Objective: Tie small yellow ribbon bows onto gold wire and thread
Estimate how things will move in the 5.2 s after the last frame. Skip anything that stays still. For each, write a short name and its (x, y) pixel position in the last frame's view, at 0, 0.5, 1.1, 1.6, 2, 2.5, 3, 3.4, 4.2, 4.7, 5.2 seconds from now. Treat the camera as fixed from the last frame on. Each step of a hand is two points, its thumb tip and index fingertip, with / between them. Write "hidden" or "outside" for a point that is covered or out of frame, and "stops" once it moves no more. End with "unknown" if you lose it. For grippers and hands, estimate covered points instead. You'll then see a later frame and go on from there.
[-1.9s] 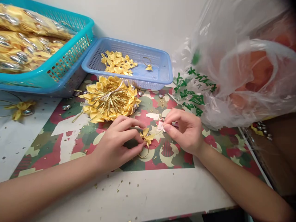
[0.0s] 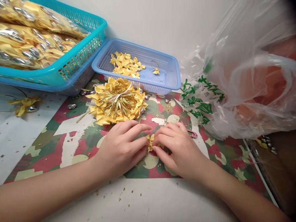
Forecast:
small yellow ribbon bow with gold wire loop: (150, 142) (151, 141) (151, 140) (151, 139) (151, 139) (150, 139) (149, 135) stops
left hand: (146, 141)/(147, 146) (149, 143)/(151, 145) (147, 142)/(151, 144) (149, 139)/(150, 143) (143, 140)/(149, 137) (146, 147)/(138, 153) (150, 139)/(151, 142) (150, 138)/(149, 142) (141, 137)/(146, 142) (157, 166)/(158, 165) (160, 152)/(157, 162)
right hand: (155, 144)/(157, 151) (154, 141)/(154, 147) (154, 141)/(154, 147) (154, 142)/(156, 149) (155, 141)/(157, 147) (156, 141)/(158, 146) (153, 139)/(155, 144) (153, 139)/(154, 144) (155, 136)/(156, 142) (154, 139)/(156, 146) (149, 142)/(149, 146)

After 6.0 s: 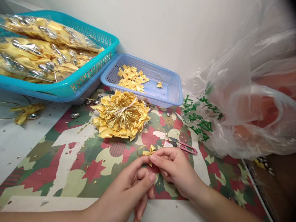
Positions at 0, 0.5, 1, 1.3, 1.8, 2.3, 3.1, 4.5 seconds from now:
small yellow ribbon bow with gold wire loop: (149, 152) (152, 153) (150, 153) (150, 153) (149, 156) (150, 157) (149, 159) (150, 166)
left hand: (160, 170)/(157, 163) (159, 171)/(158, 158) (161, 168)/(157, 176) (161, 168)/(152, 185) (162, 177)/(150, 194) (162, 179)/(153, 194) (163, 186)/(148, 200) (151, 161)/(147, 170)
right hand: (148, 156)/(150, 163) (151, 154)/(151, 161) (146, 160)/(149, 166) (147, 158)/(150, 165) (147, 159)/(153, 165) (152, 159)/(154, 162) (150, 162)/(155, 167) (153, 173)/(159, 176)

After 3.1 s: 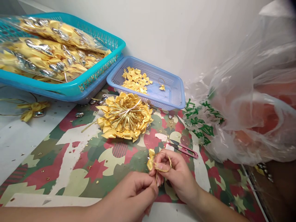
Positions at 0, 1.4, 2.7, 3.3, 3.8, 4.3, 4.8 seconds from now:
small yellow ribbon bow with gold wire loop: (151, 160) (152, 167) (152, 161) (152, 158) (154, 162) (154, 164) (156, 164)
left hand: (165, 188)/(150, 203) (154, 163)/(149, 172) (154, 156)/(150, 163) (152, 155)/(149, 159) (155, 156)/(154, 158) (159, 163)/(156, 162) (156, 164)/(154, 169)
right hand: (153, 164)/(158, 169) (155, 175)/(161, 179) (158, 166)/(157, 172) (159, 164)/(159, 170) (158, 159)/(156, 165) (158, 160)/(157, 163) (159, 161)/(158, 167)

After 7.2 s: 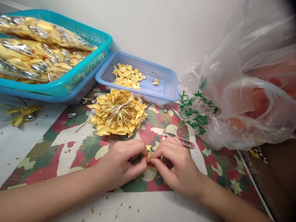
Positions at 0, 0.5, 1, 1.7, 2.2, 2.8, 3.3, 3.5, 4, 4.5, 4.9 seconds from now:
small yellow ribbon bow with gold wire loop: (149, 154) (149, 155) (150, 155) (151, 157) (151, 158) (150, 156) (148, 154) (150, 153) (170, 178) (169, 117) (155, 104)
left hand: (143, 155)/(143, 164) (144, 157)/(149, 160) (144, 155)/(150, 162) (146, 157)/(149, 163) (146, 158)/(150, 163) (145, 156)/(149, 161) (146, 155)/(145, 162) (146, 154)/(146, 159) (184, 159)/(177, 155) (188, 95)/(171, 108) (162, 90)/(158, 88)
right hand: (154, 158)/(155, 166) (154, 157)/(156, 166) (155, 157)/(156, 165) (156, 160)/(157, 166) (156, 157)/(173, 169) (165, 152)/(179, 163) (184, 165)/(194, 181) (185, 161)/(194, 174) (174, 148)/(174, 154) (176, 100)/(173, 106) (166, 105)/(163, 111)

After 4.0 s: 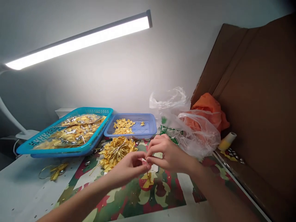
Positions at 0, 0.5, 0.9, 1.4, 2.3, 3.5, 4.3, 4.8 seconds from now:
small yellow ribbon bow with gold wire loop: (148, 179) (142, 145) (137, 140) (133, 136) (137, 150) (137, 155) (140, 148) (138, 149)
left hand: (153, 165)/(153, 167) (143, 134)/(143, 140) (137, 134)/(138, 131) (126, 127)/(138, 129) (134, 136)/(140, 141) (144, 145)/(143, 153) (142, 141)/(142, 148) (142, 140)/(139, 149)
right hand: (146, 160)/(148, 164) (146, 135)/(145, 139) (144, 139)/(143, 143) (147, 138)/(146, 141) (145, 137)/(145, 140) (142, 144)/(144, 147) (141, 142)/(141, 143) (142, 146)/(145, 147)

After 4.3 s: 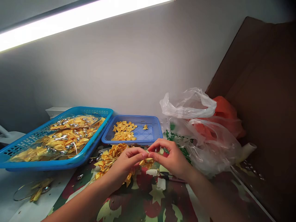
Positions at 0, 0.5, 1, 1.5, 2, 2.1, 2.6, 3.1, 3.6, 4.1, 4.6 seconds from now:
small yellow ribbon bow with gold wire loop: (147, 162) (145, 164) (143, 166) (139, 170) (136, 174) (136, 174) (142, 165) (142, 168) (144, 167) (144, 170) (144, 172)
left hand: (150, 154)/(148, 161) (150, 153)/(145, 163) (149, 154)/(144, 168) (148, 158)/(144, 167) (142, 170)/(139, 178) (141, 172)/(141, 181) (146, 157)/(143, 166) (147, 155)/(148, 163) (149, 153)/(146, 163) (142, 155)/(142, 157) (143, 168)/(145, 167)
right hand: (147, 154)/(148, 156) (149, 160)/(153, 162) (151, 149)/(153, 154) (152, 149)/(153, 155) (148, 157)/(153, 161) (147, 159)/(151, 161) (143, 159)/(145, 157) (143, 156)/(146, 157) (145, 153)/(147, 156) (147, 151)/(148, 155) (150, 149)/(150, 154)

